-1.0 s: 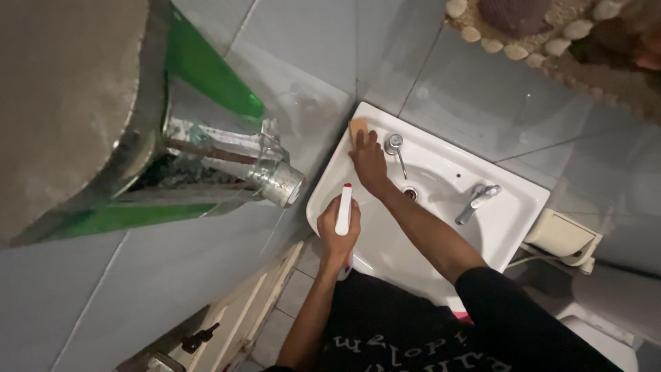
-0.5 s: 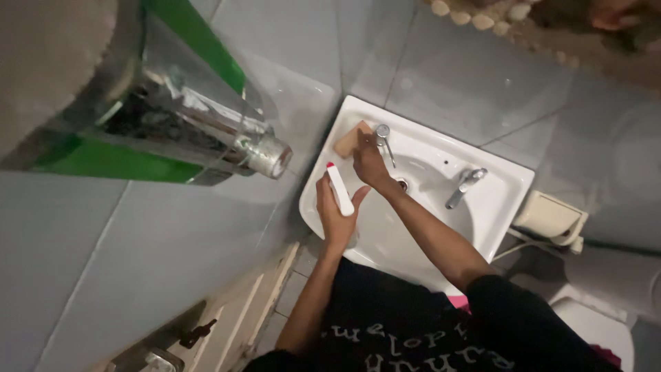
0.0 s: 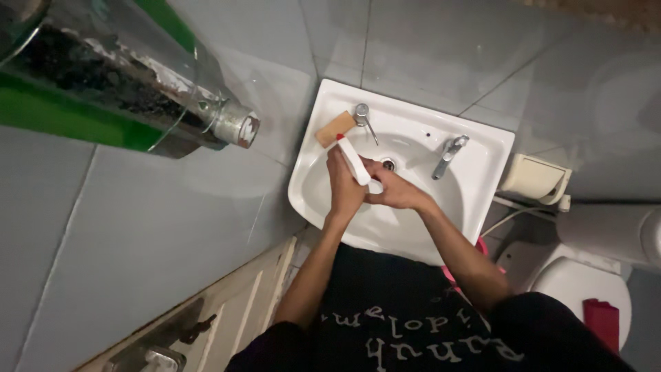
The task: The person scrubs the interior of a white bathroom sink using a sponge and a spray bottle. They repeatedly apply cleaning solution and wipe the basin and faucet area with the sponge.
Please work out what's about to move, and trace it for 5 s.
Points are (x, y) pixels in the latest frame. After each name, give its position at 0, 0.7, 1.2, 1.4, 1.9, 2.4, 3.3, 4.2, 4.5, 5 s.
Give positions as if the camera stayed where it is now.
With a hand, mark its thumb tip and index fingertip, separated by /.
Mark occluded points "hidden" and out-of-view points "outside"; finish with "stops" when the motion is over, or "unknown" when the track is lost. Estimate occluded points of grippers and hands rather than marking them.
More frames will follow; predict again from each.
orange sponge: (335, 129) (335, 129) (338, 120) (337, 115) (325, 87) (348, 88) (326, 86) (326, 87) (337, 92) (324, 87)
white spray bottle with red nozzle: (354, 165) (389, 173) (395, 167) (396, 166) (401, 165) (406, 168) stops
left hand: (376, 166)/(346, 143) (364, 175)/(360, 130) (331, 137)/(337, 113) (332, 135)/(331, 108) (335, 102)/(320, 82) (351, 106)/(345, 84) (337, 102)/(323, 76) (336, 102)/(325, 78) (341, 112)/(335, 84) (333, 104)/(321, 80)
right hand: (365, 200)/(350, 173) (374, 186)/(377, 169) (379, 178)/(382, 160) (379, 179)/(383, 163) (384, 177)/(386, 160) (390, 177)/(393, 163) (392, 179)/(397, 169) stops

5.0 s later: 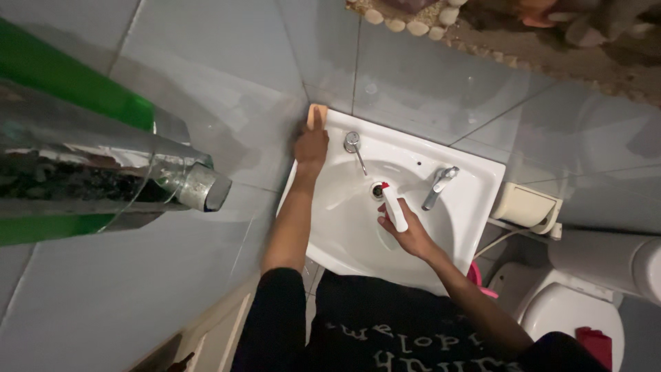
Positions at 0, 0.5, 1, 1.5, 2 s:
orange sponge: (317, 117) (308, 132) (307, 134) (309, 131) (306, 143)
left hand: (326, 132)/(315, 108) (320, 144)/(304, 124) (316, 147)/(302, 126) (321, 142)/(306, 119) (315, 155)/(302, 134)

